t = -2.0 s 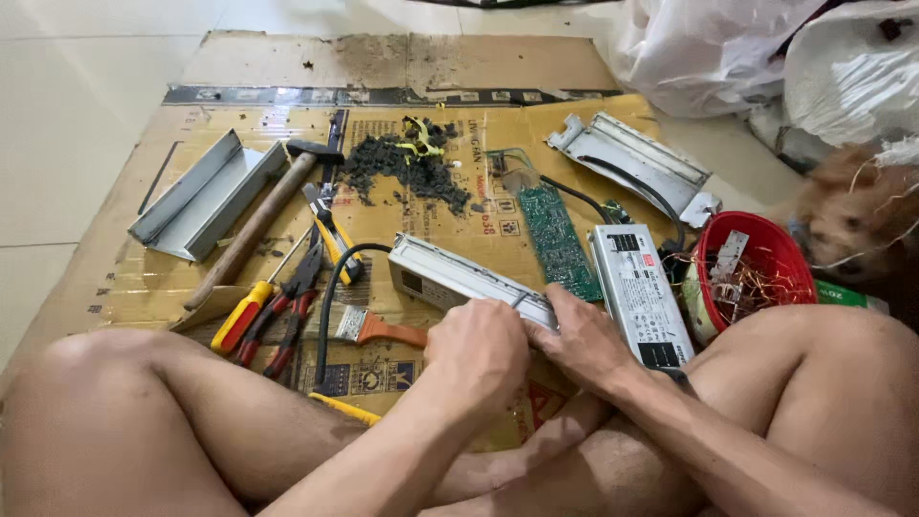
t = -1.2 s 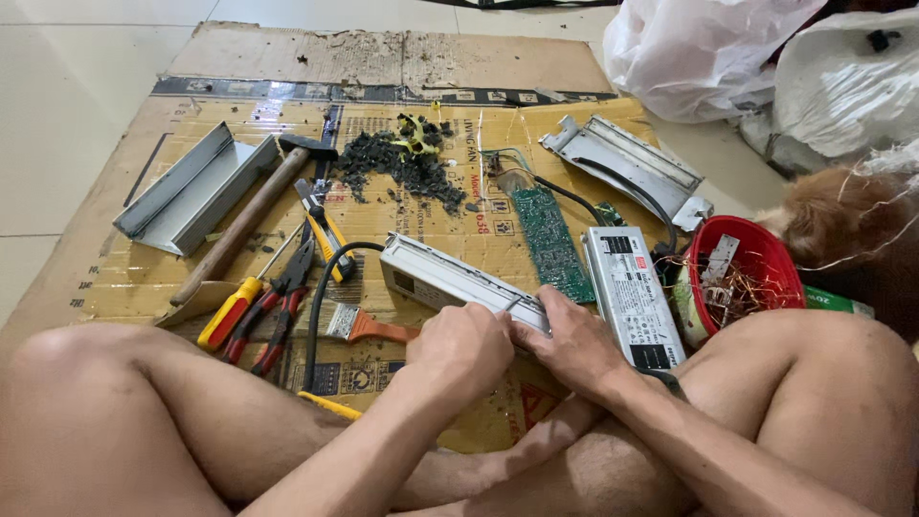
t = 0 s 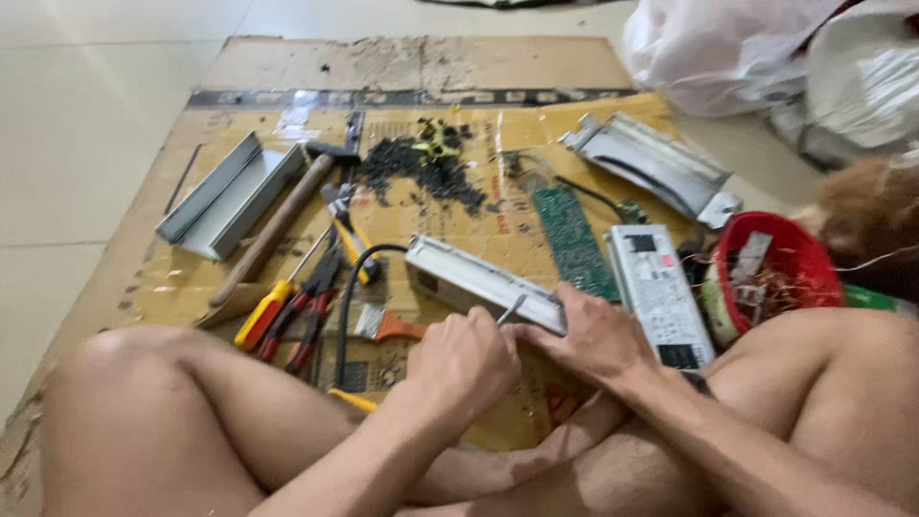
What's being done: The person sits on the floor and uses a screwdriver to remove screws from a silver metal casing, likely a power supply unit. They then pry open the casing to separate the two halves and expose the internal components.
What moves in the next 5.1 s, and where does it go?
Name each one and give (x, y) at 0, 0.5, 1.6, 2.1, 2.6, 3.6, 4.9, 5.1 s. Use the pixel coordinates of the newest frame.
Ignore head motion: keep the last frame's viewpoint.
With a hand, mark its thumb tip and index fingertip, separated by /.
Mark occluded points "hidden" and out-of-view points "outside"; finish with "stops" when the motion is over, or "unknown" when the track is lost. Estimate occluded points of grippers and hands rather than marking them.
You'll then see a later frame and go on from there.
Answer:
silver power supply casing with black cables: (488, 287) (487, 286) (490, 284) (493, 283) (492, 279) (497, 284) (487, 306) (484, 305)
flathead screwdriver with brown handle: (505, 316) (513, 302) (523, 303) (524, 303) (525, 301) (498, 295) (482, 320) (487, 312)
left hand: (511, 324)/(475, 347) (510, 323)/(475, 333) (515, 314)/(516, 350) (527, 319)/(518, 354) (530, 311)/(509, 343) (495, 304)/(465, 337) (484, 331)/(457, 348) (481, 327)/(455, 341)
right hand: (521, 328)/(553, 313) (524, 323)/(548, 304) (531, 332)/(550, 308) (533, 330)/(550, 307) (533, 327)/(550, 305) (528, 324)/(536, 295) (508, 288)/(522, 305) (513, 291)/(525, 314)

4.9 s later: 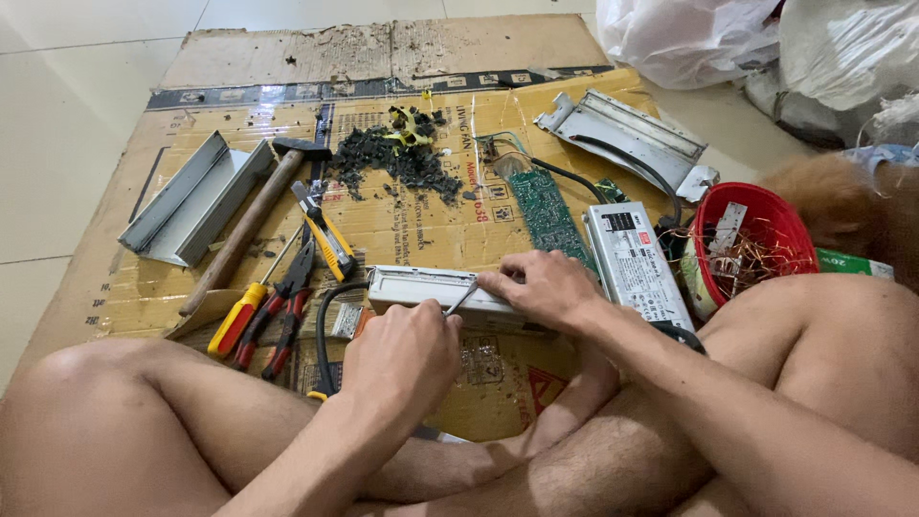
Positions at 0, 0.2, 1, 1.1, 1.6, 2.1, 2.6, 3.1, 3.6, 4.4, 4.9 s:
flathead screwdriver with brown handle: (452, 309) (458, 300) (476, 303) (475, 304) (488, 294) (478, 300) (477, 299) (488, 293) (493, 292) (485, 300) (489, 300)
left hand: (454, 320)/(429, 339) (452, 316)/(428, 332) (495, 315)/(484, 370) (483, 314)/(455, 352) (481, 303)/(497, 354) (480, 305)/(459, 340) (473, 310)/(451, 334) (484, 298)/(485, 339) (486, 301)/(496, 343) (478, 303)/(468, 344) (495, 308)/(488, 358)
right hand: (478, 274)/(496, 291) (483, 277)/(499, 300) (489, 279)/(501, 296) (494, 281)/(500, 297) (497, 278)/(508, 301) (504, 282)/(517, 300) stops

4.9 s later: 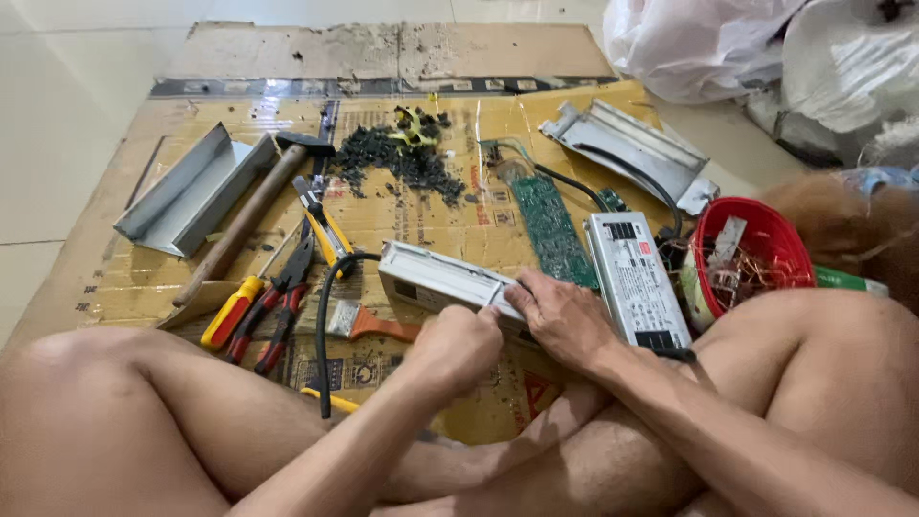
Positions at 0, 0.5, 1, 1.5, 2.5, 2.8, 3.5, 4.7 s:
flathead screwdriver with brown handle: (491, 303) (499, 295) (489, 304) (498, 297) (447, 310) (447, 318) (476, 288) (481, 290)
left hand: (497, 312)/(488, 362) (500, 309)/(506, 351) (487, 301)/(461, 336) (492, 308)/(500, 344) (454, 314)/(440, 331) (455, 326)/(440, 343) (467, 294)/(449, 322) (477, 312)/(451, 348)
right hand: (508, 287)/(516, 301) (511, 283)/(510, 294) (507, 295)/(522, 304) (504, 310)/(516, 293) (484, 271)/(493, 286) (485, 269)/(494, 286) (519, 339)/(548, 314) (522, 336)/(544, 309)

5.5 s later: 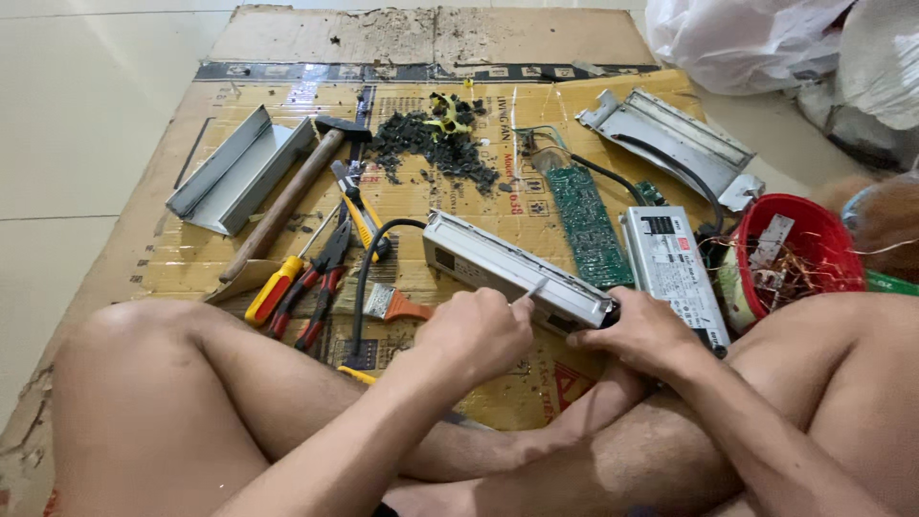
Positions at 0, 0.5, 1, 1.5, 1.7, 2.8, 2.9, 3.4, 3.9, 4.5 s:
silver power supply casing with black cables: (515, 273) (515, 268) (515, 265) (508, 270) (508, 273) (509, 261) (504, 266) (503, 313) (501, 304) (510, 312)
flathead screwdriver with brown handle: (530, 296) (580, 303) (593, 313) (471, 304) (371, 318) (384, 327) (379, 327) (381, 334) (368, 339) (383, 324)
left hand: (518, 285)/(495, 330) (573, 326)/(553, 341) (600, 311)/(563, 345) (485, 315)/(484, 349) (390, 300)/(385, 336) (403, 317)/(398, 348) (396, 318)/(397, 349) (401, 327)/(400, 349) (377, 316)/(388, 341) (407, 328)/(410, 347)
right hand: (571, 344)/(595, 304) (579, 338)/(590, 322) (593, 328)/(598, 317) (548, 281)/(560, 280) (510, 263)/(526, 262) (477, 290)/(480, 225) (477, 290)/(479, 245) (467, 360)/(465, 270) (465, 337)/(474, 286) (483, 358)/(517, 285)

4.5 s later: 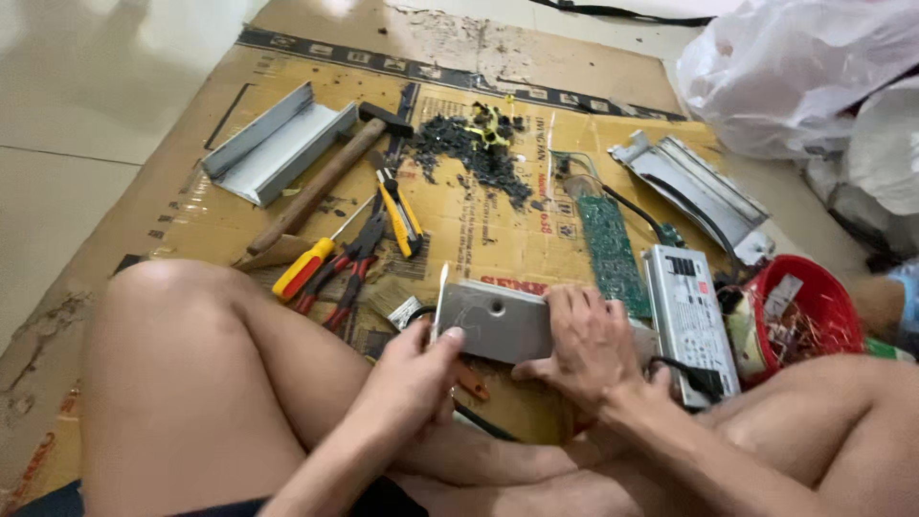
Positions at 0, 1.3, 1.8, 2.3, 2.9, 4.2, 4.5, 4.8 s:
silver power supply casing with black cables: (543, 330) (554, 287) (556, 314) (550, 309) (576, 334) (559, 344) stops
flathead screwdriver with brown handle: (435, 323) (491, 271) (510, 351) (511, 348) (524, 370) hidden hidden (543, 237)
left hand: (460, 331)/(458, 351) (464, 311)/(451, 275) (547, 384)/(495, 379) (544, 374)/(494, 376) (533, 376)/(515, 413) (525, 239)/(508, 251) (536, 226)/(540, 241) (514, 241)/(525, 245)
right hand: (510, 371)/(554, 305) (533, 329)/(522, 264) (563, 321)/(539, 310) (521, 297)/(597, 281) (555, 314)/(577, 280) (546, 327)/(565, 284) (539, 324)/(567, 270) (539, 325)/(560, 282)

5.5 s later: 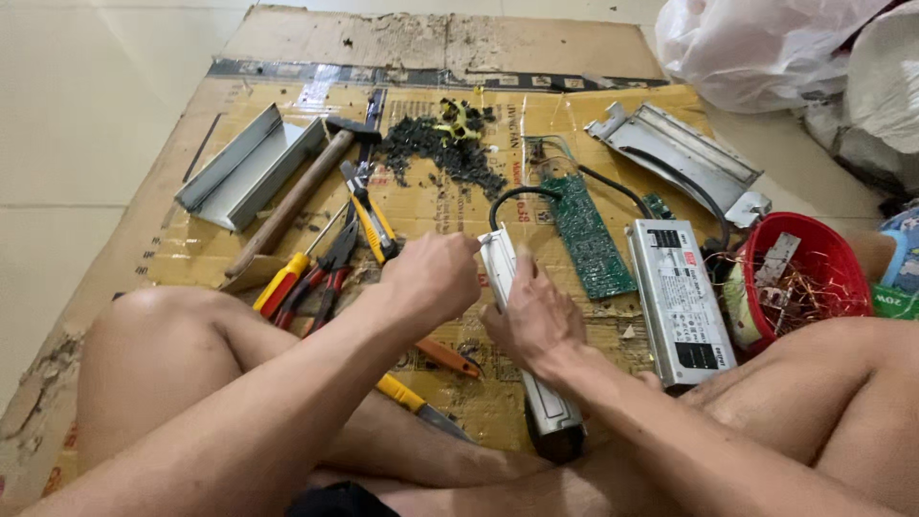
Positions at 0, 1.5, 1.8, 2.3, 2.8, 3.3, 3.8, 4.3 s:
left hand: (468, 274)/(479, 273) (489, 231)/(481, 235) (462, 224)/(465, 242) (491, 227)/(481, 232) (482, 251)/(475, 256) (469, 240)/(467, 261) (448, 275)/(438, 281) (473, 252)/(443, 269)
right hand: (495, 309)/(521, 258) (501, 301)/(491, 240) (503, 300)/(493, 245) (490, 296)/(490, 247) (500, 300)/(492, 243) stops

